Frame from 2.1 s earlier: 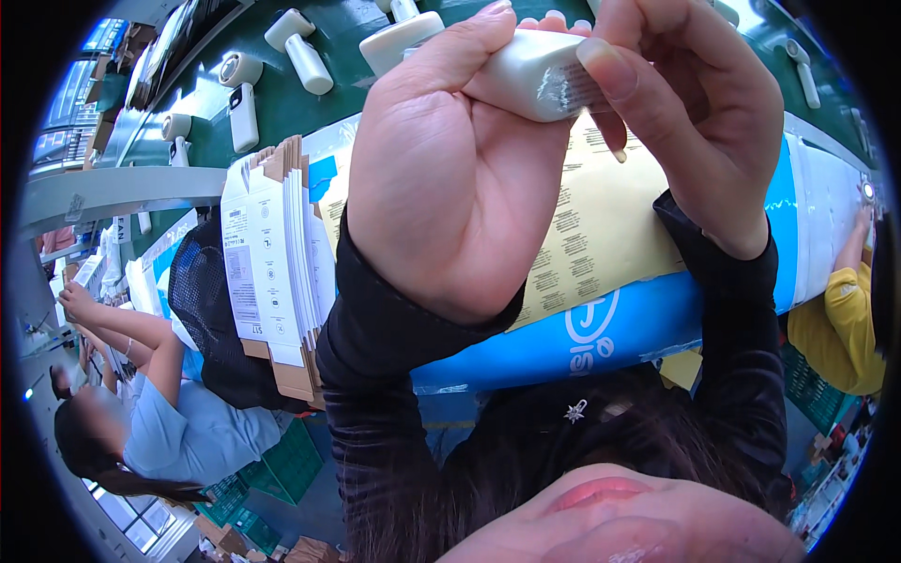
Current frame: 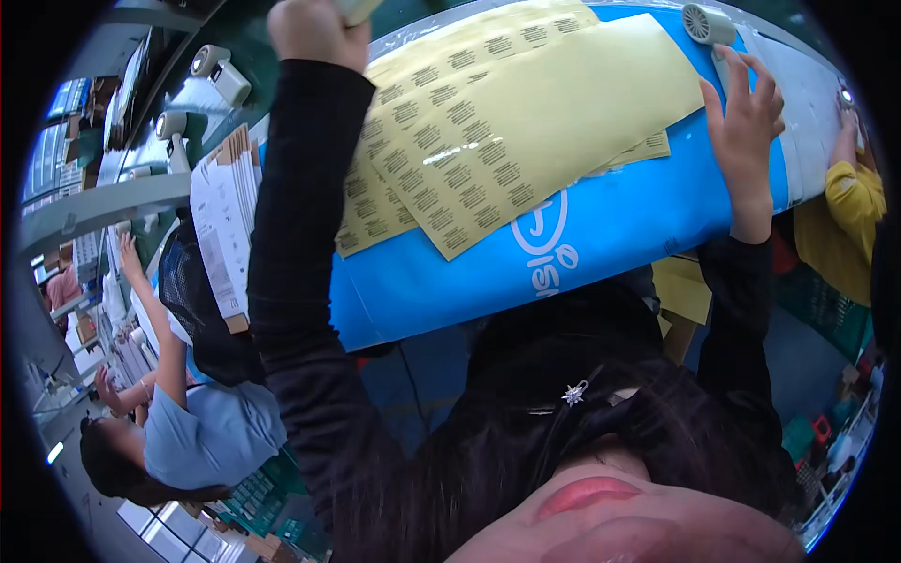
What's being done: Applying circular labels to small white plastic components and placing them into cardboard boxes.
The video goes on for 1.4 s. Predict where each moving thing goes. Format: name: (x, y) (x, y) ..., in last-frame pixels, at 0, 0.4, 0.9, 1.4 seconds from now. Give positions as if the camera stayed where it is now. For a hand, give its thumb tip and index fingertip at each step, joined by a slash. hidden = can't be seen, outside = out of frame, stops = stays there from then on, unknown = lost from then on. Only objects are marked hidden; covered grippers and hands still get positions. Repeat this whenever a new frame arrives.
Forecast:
white handheld fan: (355, 8) (398, 20) (393, 31) (400, 30)
left hand: (348, 1)/outside outside (442, 24)/(409, 23) (443, 23)/(416, 20)
right hand: (717, 74)/(720, 44) (508, 83)/(491, 44) (522, 53)/(516, 46) (516, 65)/(519, 65)

